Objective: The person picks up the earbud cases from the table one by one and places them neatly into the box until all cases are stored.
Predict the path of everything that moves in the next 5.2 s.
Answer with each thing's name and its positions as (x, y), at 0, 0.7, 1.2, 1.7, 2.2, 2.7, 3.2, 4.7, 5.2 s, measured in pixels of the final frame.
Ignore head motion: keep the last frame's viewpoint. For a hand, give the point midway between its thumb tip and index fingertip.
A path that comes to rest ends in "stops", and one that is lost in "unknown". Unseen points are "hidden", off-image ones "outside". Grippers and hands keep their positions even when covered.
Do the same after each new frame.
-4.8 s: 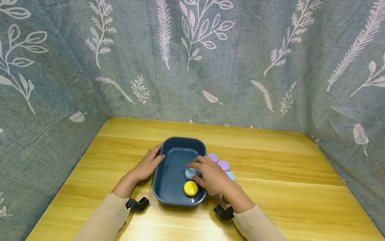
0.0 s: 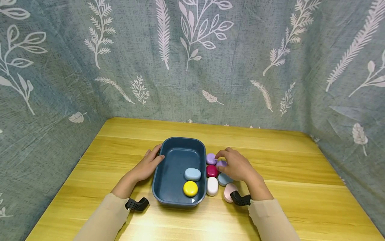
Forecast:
round purple earbud case: (222, 165) (222, 165) (222, 165) (223, 164) (223, 164) (224, 164) (224, 162) (221, 158) (220, 157)

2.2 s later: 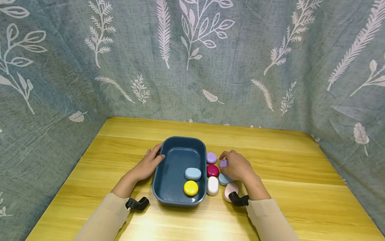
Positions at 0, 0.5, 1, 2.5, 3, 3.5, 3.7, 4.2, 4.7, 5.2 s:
round purple earbud case: (224, 163) (224, 163) (224, 162) (222, 158) (220, 157) (219, 156) (218, 156) (216, 156) (212, 157) (209, 158)
right hand: (224, 162) (225, 162) (225, 161) (222, 155) (220, 154) (218, 153) (218, 153) (216, 154) (212, 155) (209, 157)

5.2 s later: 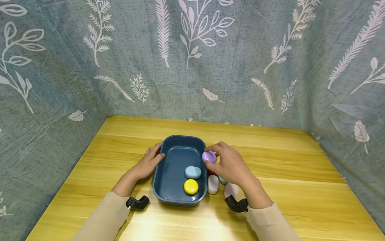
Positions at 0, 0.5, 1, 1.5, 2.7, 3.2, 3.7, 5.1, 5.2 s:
round purple earbud case: (209, 157) (207, 159) (203, 161) (199, 165) (190, 173) (188, 175) (186, 178) (181, 187) (181, 187)
right hand: (209, 156) (207, 157) (203, 159) (198, 164) (190, 172) (188, 174) (187, 178) (182, 186) (182, 186)

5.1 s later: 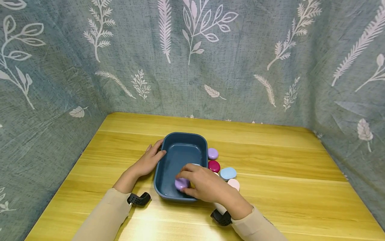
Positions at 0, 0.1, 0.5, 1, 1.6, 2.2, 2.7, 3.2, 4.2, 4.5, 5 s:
round purple earbud case: (182, 184) (182, 184) (181, 185) (179, 187) stops
right hand: (184, 183) (184, 183) (183, 184) (182, 186) (181, 188) (183, 189) (182, 187) (183, 184) (208, 154) (212, 155) (214, 160)

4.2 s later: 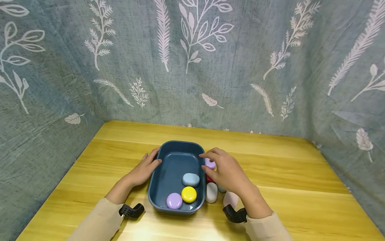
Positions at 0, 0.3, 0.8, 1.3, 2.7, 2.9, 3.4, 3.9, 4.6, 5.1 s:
round crimson earbud case: (211, 177) (211, 177) (211, 177) (211, 177) (210, 172) (210, 172) (210, 170) (211, 168) (210, 166) (211, 164)
right hand: (204, 161) (209, 163) (211, 168) (210, 171) (209, 173) (208, 172) (209, 170) (210, 167) (211, 163) (211, 162)

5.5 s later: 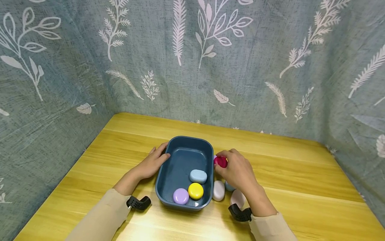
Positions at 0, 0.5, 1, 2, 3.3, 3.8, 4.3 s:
round crimson earbud case: (221, 162) (221, 160) (219, 160) (209, 164) (195, 173) (189, 177) (182, 181)
right hand: (220, 159) (221, 158) (219, 156) (208, 162) (195, 172) (188, 176) (183, 179)

